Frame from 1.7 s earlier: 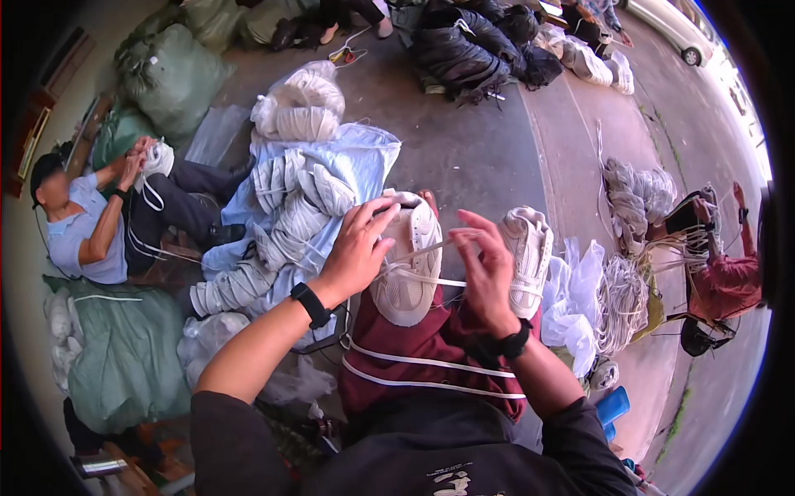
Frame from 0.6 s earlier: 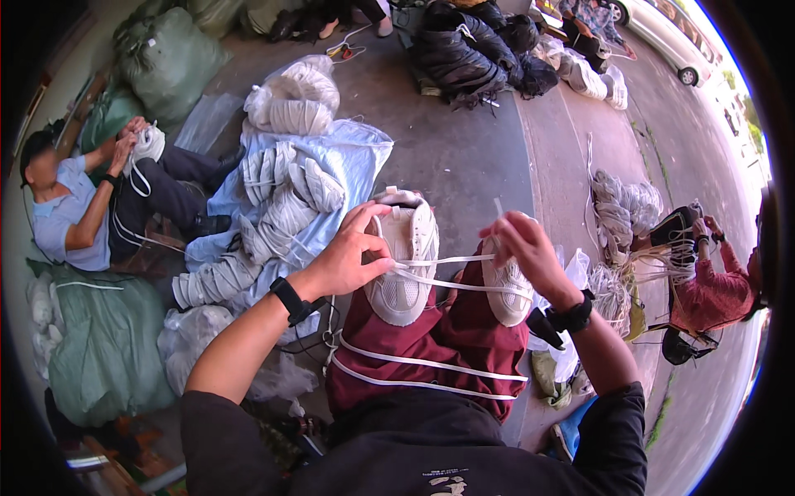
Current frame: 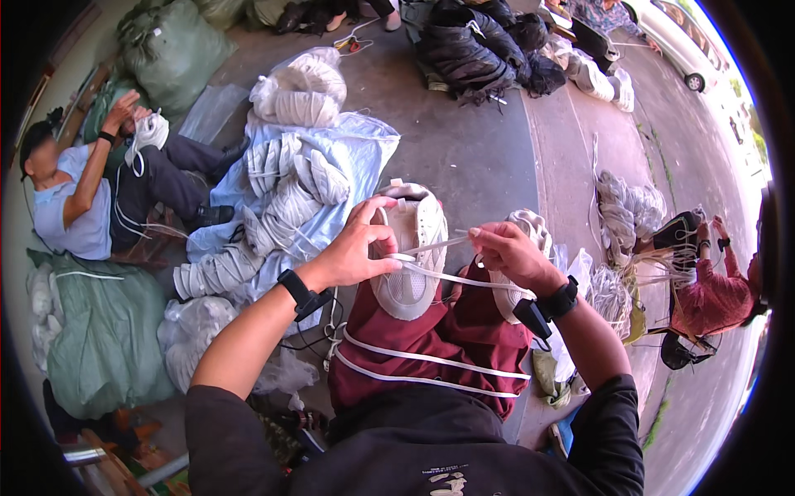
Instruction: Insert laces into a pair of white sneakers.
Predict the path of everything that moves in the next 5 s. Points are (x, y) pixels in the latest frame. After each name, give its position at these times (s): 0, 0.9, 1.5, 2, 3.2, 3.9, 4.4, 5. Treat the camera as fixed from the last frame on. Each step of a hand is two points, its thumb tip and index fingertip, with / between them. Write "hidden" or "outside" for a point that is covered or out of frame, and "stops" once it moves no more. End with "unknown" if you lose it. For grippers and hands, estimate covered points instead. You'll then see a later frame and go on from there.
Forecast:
white sneaker: (409, 250) (413, 251) (415, 250) (412, 250) (402, 249) (407, 249) (421, 248) (425, 245)
white flat shoelace: (431, 248) (430, 245) (435, 244) (412, 266) (434, 261) (460, 243) (448, 248) (480, 239)
left hand: (403, 265)/(390, 254) (416, 271)/(412, 204) (416, 269)/(411, 202) (395, 247)/(405, 204) (385, 254)/(384, 250) (396, 256)/(379, 254) (407, 254)/(387, 250) (411, 252)/(391, 248)
right hand: (476, 231)/(482, 255) (499, 201)/(500, 222) (513, 214)/(503, 239) (439, 316)/(436, 294) (506, 261)/(509, 264) (607, 204)/(605, 218) (486, 254)/(486, 244) (590, 225)/(589, 223)

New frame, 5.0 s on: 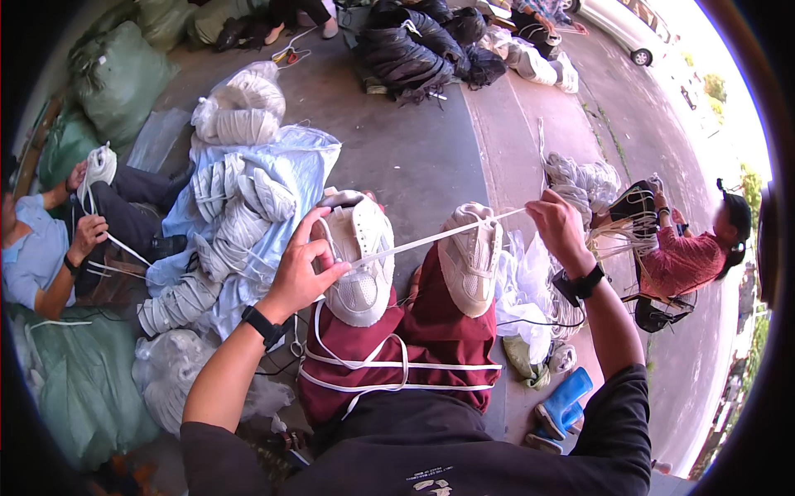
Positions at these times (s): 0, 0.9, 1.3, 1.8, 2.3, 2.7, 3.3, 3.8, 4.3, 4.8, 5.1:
white sneaker: (359, 258) (390, 247) (406, 249) (388, 228) (376, 250) (364, 254) (367, 250) (367, 310) (366, 317) (355, 270) (364, 255)
white flat shoelace: (416, 243) (527, 245) (510, 239) (488, 262) (474, 261) (489, 240) (499, 234) (532, 208) (565, 164) (414, 268) (410, 258)
left hand: (346, 267)/(325, 267) (373, 258)/(358, 253) (382, 257)/(413, 231) (422, 286)/(412, 287) (384, 239)/(391, 232) (382, 246)/(397, 240) (403, 267)/(402, 259) (583, 206)/(563, 235) (621, 149)/(585, 188) (430, 186)/(414, 196) (369, 235)/(358, 256)
right hand: (535, 210)/(534, 208) (662, 231)/(662, 230) (682, 212)/(681, 210) (644, 177)/(638, 169) (653, 156)/(642, 146) (698, 202)/(701, 188) (701, 183)/(697, 176) (448, 250)/(440, 245) (378, 261)/(381, 248) (377, 267)/(383, 253) (382, 259)/(393, 220)

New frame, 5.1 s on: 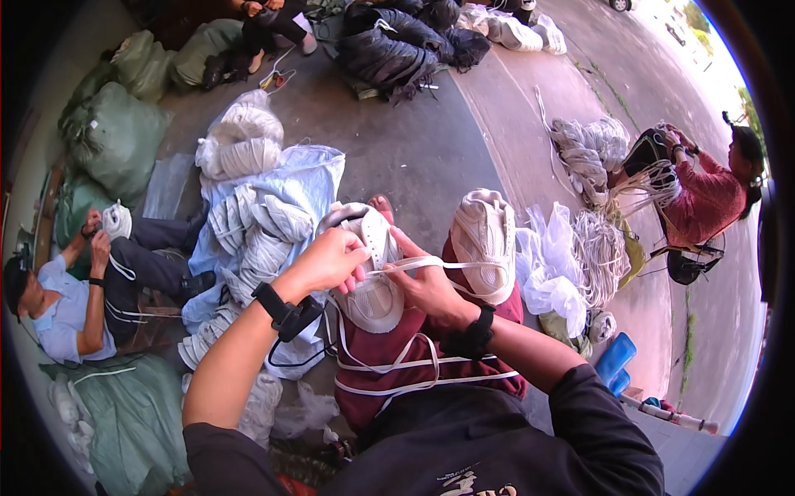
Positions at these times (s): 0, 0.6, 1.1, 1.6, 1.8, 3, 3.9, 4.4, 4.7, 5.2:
white sneaker: (373, 267) (377, 269) (380, 269) (378, 269) (377, 268) (373, 270) (373, 286) (371, 278) (369, 269) (371, 271)
white flat shoelace: (416, 263) (421, 269) (423, 250) (393, 267) (392, 269) (385, 269) (374, 270) (369, 270) (329, 263) (287, 303)
left hand: (373, 248)/(366, 269) (378, 251)/(375, 267) (379, 250)/(377, 268) (378, 250)/(375, 267) (379, 250)/(375, 267) (374, 253)/(371, 268) (385, 271)/(382, 278) (370, 269)/(369, 275) (290, 252)/(292, 256) (169, 322)/(164, 319)
right hand: (390, 268)/(396, 228) (395, 268)/(399, 244) (412, 272)/(409, 252) (407, 267)/(415, 255) (397, 275)/(401, 264) (398, 258)/(401, 241) (385, 261)/(377, 208) (386, 265)/(370, 218) (392, 259)/(376, 206) (393, 260)/(384, 211)

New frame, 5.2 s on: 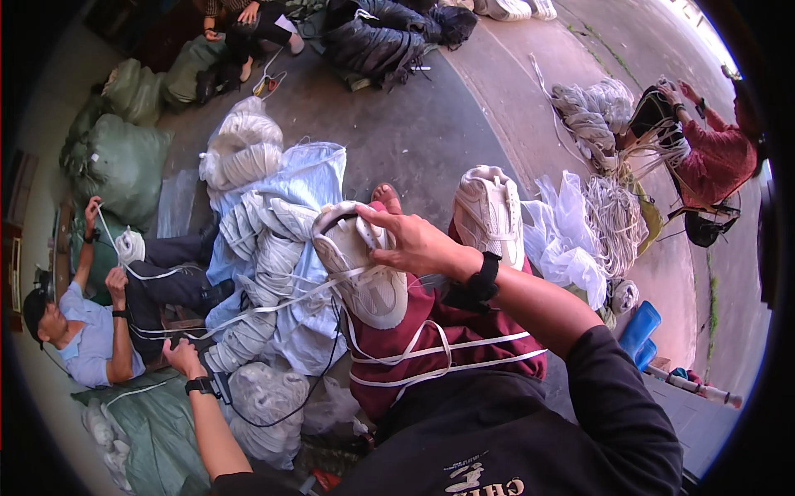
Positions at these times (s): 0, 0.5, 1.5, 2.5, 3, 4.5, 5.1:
white flat shoelace: (298, 298) (360, 267) (322, 261) (316, 265) (335, 269) (372, 259) (355, 264)
left hand: (185, 327)/(181, 324) (349, 271)/(343, 260) (286, 260)/(286, 258) (280, 265)/(272, 272) (313, 292)/(308, 296) (242, 354)/(247, 285) (233, 278)/(234, 263)
right hand: (383, 252)/(370, 202) (370, 254)/(358, 201) (373, 276)/(384, 202) (362, 279)/(388, 202) (379, 282)/(395, 214) (608, 144)/(588, 145) (461, 228)/(462, 226)

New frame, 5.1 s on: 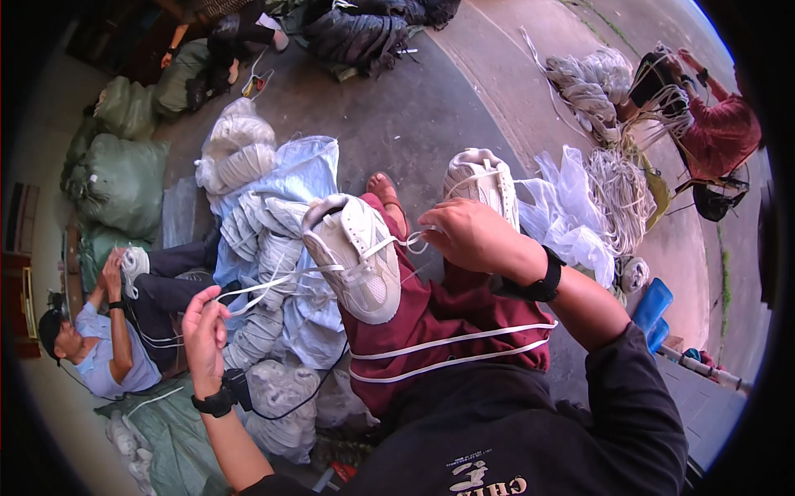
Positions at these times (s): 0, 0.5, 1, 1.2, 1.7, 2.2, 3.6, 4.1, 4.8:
white sneaker: (481, 188) (481, 188) (481, 188) (481, 188) (481, 188) (481, 188) (481, 188) (481, 188) (482, 210)
white flat shoelace: (348, 264) (369, 256) (371, 249) stops
white flat shoelace: (450, 340) (450, 340) (401, 355) (385, 362) (368, 369) (390, 351) (483, 305) (523, 295) (535, 310)
left hand: (218, 301)/(219, 285) (331, 336)/(348, 350) (355, 344)/(368, 341) (336, 344)/(343, 336) (324, 360)/(335, 343) (400, 357)/(411, 342) (301, 304)/(320, 282) (417, 271)/(443, 267) (510, 274)/(512, 254)
right hand: (435, 229)/(437, 225) (483, 230)/(477, 222) (419, 360)/(413, 348) (412, 383)/(407, 366) (406, 372)/(397, 357) (407, 360)/(390, 355) (533, 281)/(519, 284) (594, 218)/(578, 217) (524, 192)/(519, 165)

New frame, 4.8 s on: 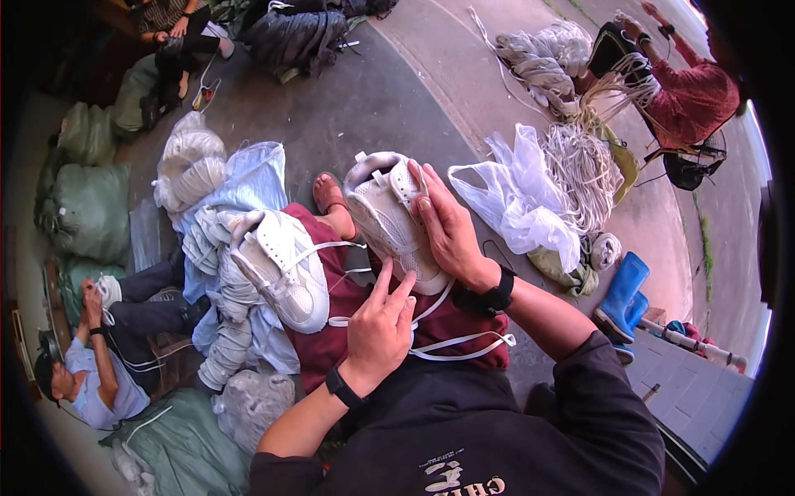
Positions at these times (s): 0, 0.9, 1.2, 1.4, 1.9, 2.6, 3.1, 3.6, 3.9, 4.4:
white flat shoelace: (441, 337) (436, 327) (438, 320) (438, 319) (439, 317) (440, 322) (434, 320) (433, 319) (429, 322) (435, 325)
left hand: (414, 296)/(418, 272) (362, 270)/(388, 271) (371, 250)/(381, 259) (392, 243)/(381, 253) (399, 239)/(380, 249) (404, 236)/(384, 247) (403, 246)/(381, 248) (406, 249)/(386, 245) (401, 261)/(397, 238) (400, 255)/(398, 248)
right hand: (426, 199)/(420, 167) (517, 188)/(495, 206) (439, 237)/(436, 238) (430, 237)/(435, 241) (425, 238)/(433, 238) (426, 235)/(441, 239) (422, 238)/(438, 242) (418, 248)/(436, 249) (423, 241)/(444, 240) (417, 239)/(438, 238)

